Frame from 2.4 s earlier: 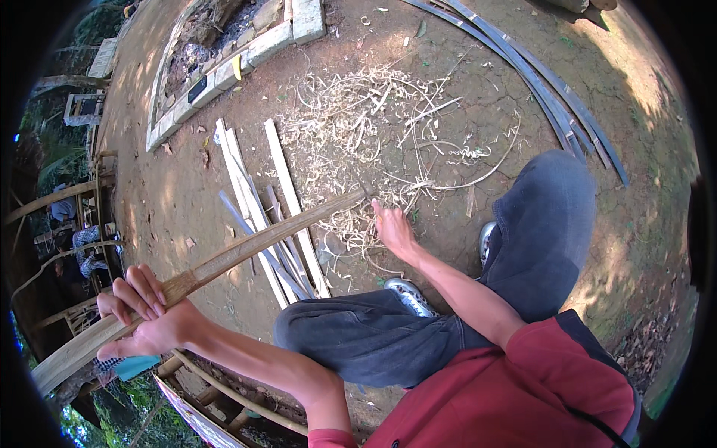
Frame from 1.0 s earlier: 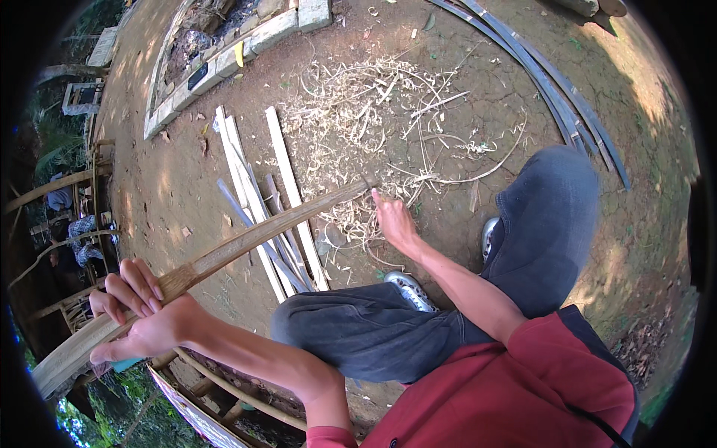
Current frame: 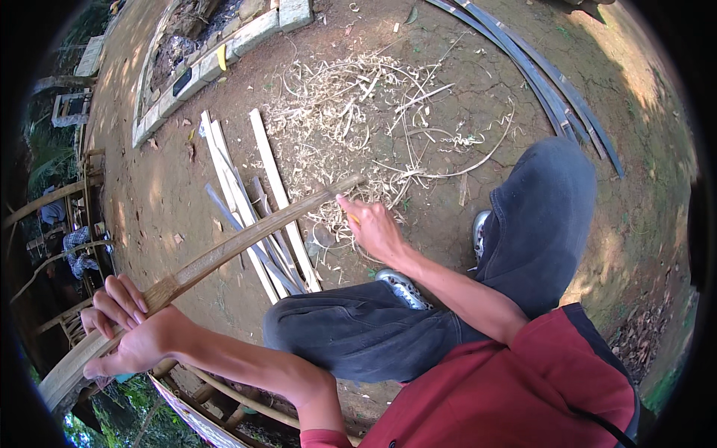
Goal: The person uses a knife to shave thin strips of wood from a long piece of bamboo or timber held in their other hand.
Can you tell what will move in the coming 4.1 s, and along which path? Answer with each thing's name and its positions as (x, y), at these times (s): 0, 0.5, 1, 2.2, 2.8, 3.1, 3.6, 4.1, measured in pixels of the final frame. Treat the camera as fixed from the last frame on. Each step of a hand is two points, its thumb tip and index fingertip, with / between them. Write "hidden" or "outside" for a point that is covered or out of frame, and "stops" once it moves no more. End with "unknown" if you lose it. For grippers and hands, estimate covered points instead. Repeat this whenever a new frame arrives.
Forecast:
knife with yellow handle: (339, 202) (343, 191) (364, 186) (332, 201) (356, 185) (352, 192) (354, 185) (344, 196)
right hand: (359, 210)/(343, 191) (360, 209)/(348, 189) (374, 203)/(365, 183) (355, 219)/(343, 199) (368, 208)/(358, 189) (367, 207)/(358, 193) (371, 198)/(361, 189) (365, 209)/(353, 192)

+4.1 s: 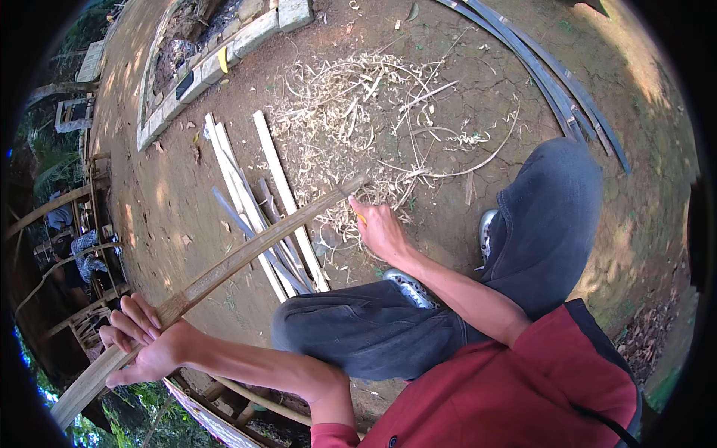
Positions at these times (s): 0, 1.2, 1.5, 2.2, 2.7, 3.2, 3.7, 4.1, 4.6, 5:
long bamboo strip: hidden (204, 283) (201, 289) (189, 299) (175, 302) (132, 277) (131, 238) (143, 217) (143, 219) (150, 212)
knife with yellow handle: (350, 200) (360, 199) (352, 200) (363, 193) (366, 185) (437, 90) (557, 15) outside (319, 201) (254, 185)
right hand: (371, 213)/(359, 196) (374, 216)/(361, 197) (373, 210)/(362, 194) (373, 204)/(367, 189) (379, 200)/(373, 178) (450, 143)/(450, 97) (579, 89)/(564, 31) (452, 86)/(420, 1) (359, 195)/(327, 181) (296, 179)/(270, 174)

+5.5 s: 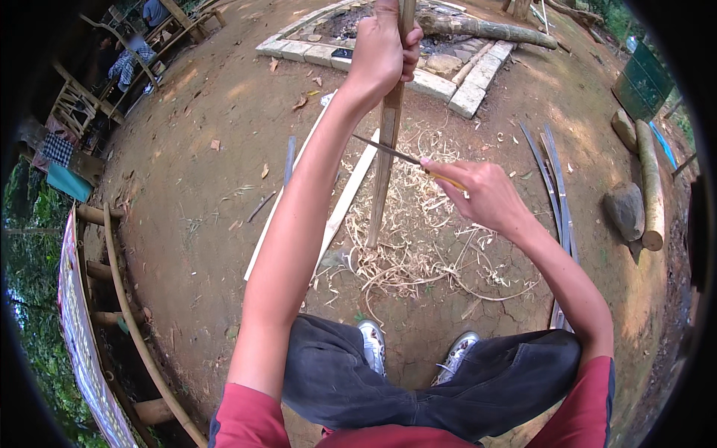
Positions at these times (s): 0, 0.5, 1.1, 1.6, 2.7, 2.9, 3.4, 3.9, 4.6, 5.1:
long bamboo strip: (391, 118) (386, 105) (319, 83) (337, 64) (363, 124) (374, 107) (387, 118) (402, 121) (406, 126) (416, 129)
knife with yellow handle: (412, 161) (416, 173) (471, 157) (477, 114) (391, 162) (400, 145) (394, 156) (415, 163) (403, 152) (401, 158)
left hand: outside/(401, 38) outside/(406, 39) outside/(293, 8) unknown
right hand: (438, 185)/(422, 170) (448, 194)/(434, 179) (499, 182)/(484, 153) (508, 173)/(499, 114) (406, 233)/(405, 173) (410, 227)/(416, 165) (410, 227)/(411, 169) (414, 218)/(420, 171) (413, 220)/(417, 166) (408, 222)/(421, 169)

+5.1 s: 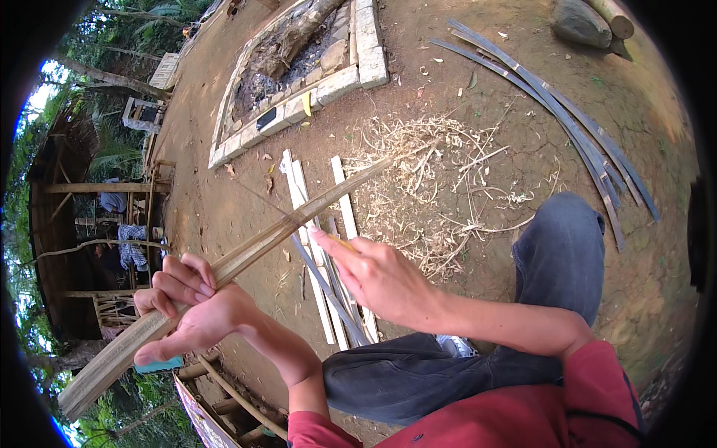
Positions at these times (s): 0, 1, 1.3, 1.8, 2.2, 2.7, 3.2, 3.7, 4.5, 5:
long bamboo strip: (255, 248) (263, 248) (256, 249) (253, 251) (251, 254) (257, 254) (253, 264) (252, 262) (236, 268) (252, 262)
knife with yellow handle: (305, 227) (301, 236) (303, 223) (315, 222) (310, 225) (316, 221) (312, 235) (325, 221) stops
right hand: (354, 261)/(324, 222) (349, 274)/(321, 237) (345, 265)/(320, 229) (346, 257)/(323, 226) (346, 262)/(318, 232) (355, 254)/(327, 223) (353, 270)/(326, 239) (364, 249)/(337, 223) (347, 263)/(329, 224) (359, 258)/(331, 228)

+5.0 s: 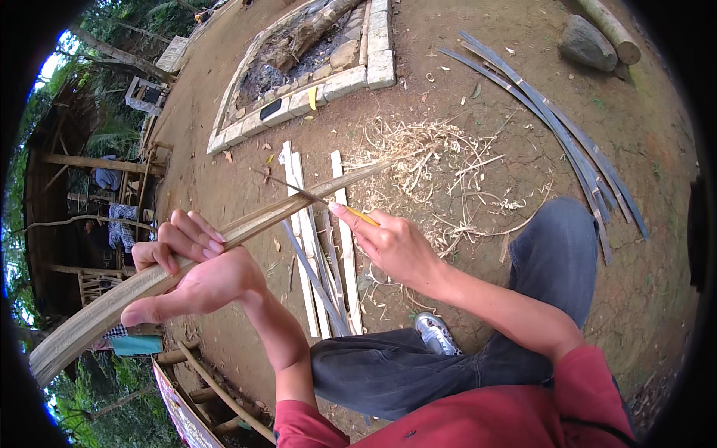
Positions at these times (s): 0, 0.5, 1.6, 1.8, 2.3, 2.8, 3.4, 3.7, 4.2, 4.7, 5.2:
long bamboo strip: (258, 221) (261, 231) (222, 232) (218, 235) (215, 239) (212, 242) (216, 251) (222, 231) (236, 238) (244, 227) (239, 226)
knife with yellow handle: (322, 202) (311, 216) (317, 205) (320, 205) (315, 199) (317, 201) (305, 216) (309, 206) (290, 224) (310, 210) (318, 208)
left hand: (124, 333)/(170, 258) (120, 344)/(169, 266) (111, 317)/(162, 256) (117, 314)/(170, 255) unknown
right hand: (355, 240)/(332, 207) (352, 249)/(329, 214) (352, 230)/(342, 186) (350, 235)/(334, 203) (355, 239)/(330, 199) (355, 243)/(329, 208) (354, 251)/(323, 214) (352, 247)/(324, 209) (351, 262)/(314, 225) (357, 243)/(323, 213) (346, 234)/(347, 201)

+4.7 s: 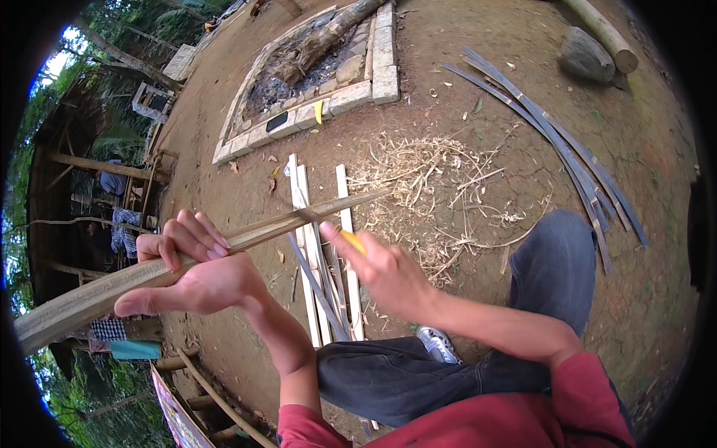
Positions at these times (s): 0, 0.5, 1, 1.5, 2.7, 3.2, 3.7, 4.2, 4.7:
long bamboo strip: (260, 232) (255, 230) (248, 232) (242, 229) (242, 239) (241, 233) (232, 239) stops
knife with yellow handle: (318, 221) (325, 219) (310, 239) (328, 223) (335, 227) (330, 224) (329, 225) (321, 240) (331, 229)
left hand: (118, 319)/(172, 260) (114, 302)/(170, 246) (112, 305)/(164, 252) (116, 296)/(169, 248) (120, 306)/(175, 251) (116, 305)/(171, 247) (117, 306)/(170, 251) (118, 313)/(171, 256) unknown
right hand: (362, 253)/(330, 223) (351, 244)/(353, 214) (341, 270)/(337, 227) (353, 248)/(360, 238) (355, 255)/(363, 249) (352, 247)/(357, 240) (349, 244)/(352, 240) (344, 264)/(351, 251) (345, 254)/(356, 257)

